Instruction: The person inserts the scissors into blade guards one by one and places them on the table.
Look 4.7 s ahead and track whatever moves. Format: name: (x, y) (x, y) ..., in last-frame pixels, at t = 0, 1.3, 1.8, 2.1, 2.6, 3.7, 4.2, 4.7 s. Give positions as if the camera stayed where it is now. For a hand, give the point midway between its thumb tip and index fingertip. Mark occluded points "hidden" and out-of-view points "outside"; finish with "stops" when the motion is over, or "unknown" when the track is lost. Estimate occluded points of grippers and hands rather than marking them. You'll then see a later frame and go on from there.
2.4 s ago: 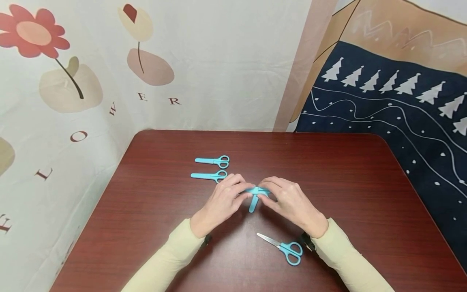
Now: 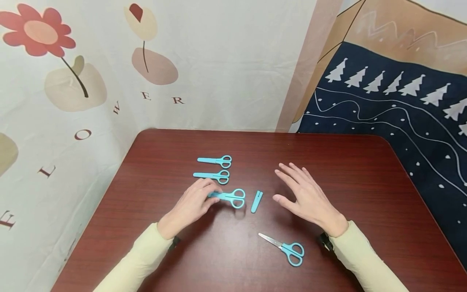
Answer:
blue-handled scissors: (230, 197) (210, 195) (209, 195) (214, 194) stops
blue blade guard: (217, 195) (199, 192) stops
blue-handled scissors: (283, 247) (283, 247) (283, 247) (283, 247) (283, 247) (281, 243) (282, 241) (297, 219)
left hand: (214, 198) (198, 195) (200, 194) (208, 192) (223, 194) (230, 199) (235, 201) (248, 198)

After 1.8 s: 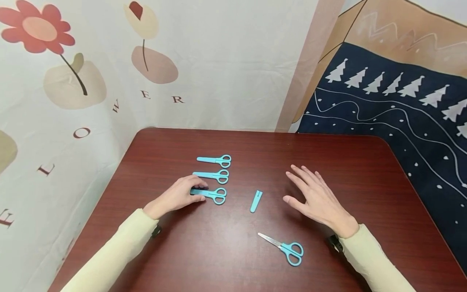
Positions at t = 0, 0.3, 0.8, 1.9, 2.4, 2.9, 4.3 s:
blue-handled scissors: (282, 247) (282, 247) (282, 247) (280, 243) (282, 241) (296, 219) (305, 209)
blue blade guard: (256, 201) (256, 201) (256, 201) (256, 201) (256, 201) (256, 201) (264, 208)
left hand: (200, 194) (208, 192) (223, 194) (230, 198) (235, 200) (248, 198) (261, 212)
right hand: (280, 187) (279, 196) (274, 221) (274, 243) (277, 242) (292, 222) (302, 212)

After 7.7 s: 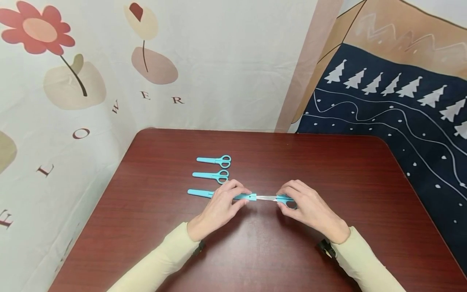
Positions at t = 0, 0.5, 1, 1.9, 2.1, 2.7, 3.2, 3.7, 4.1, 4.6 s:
blue-handled scissors: (277, 199) (273, 198) (272, 199) (268, 199) (268, 199) stops
right hand: (273, 201) (269, 202) (266, 202) (263, 203) (263, 203) (262, 202) stops

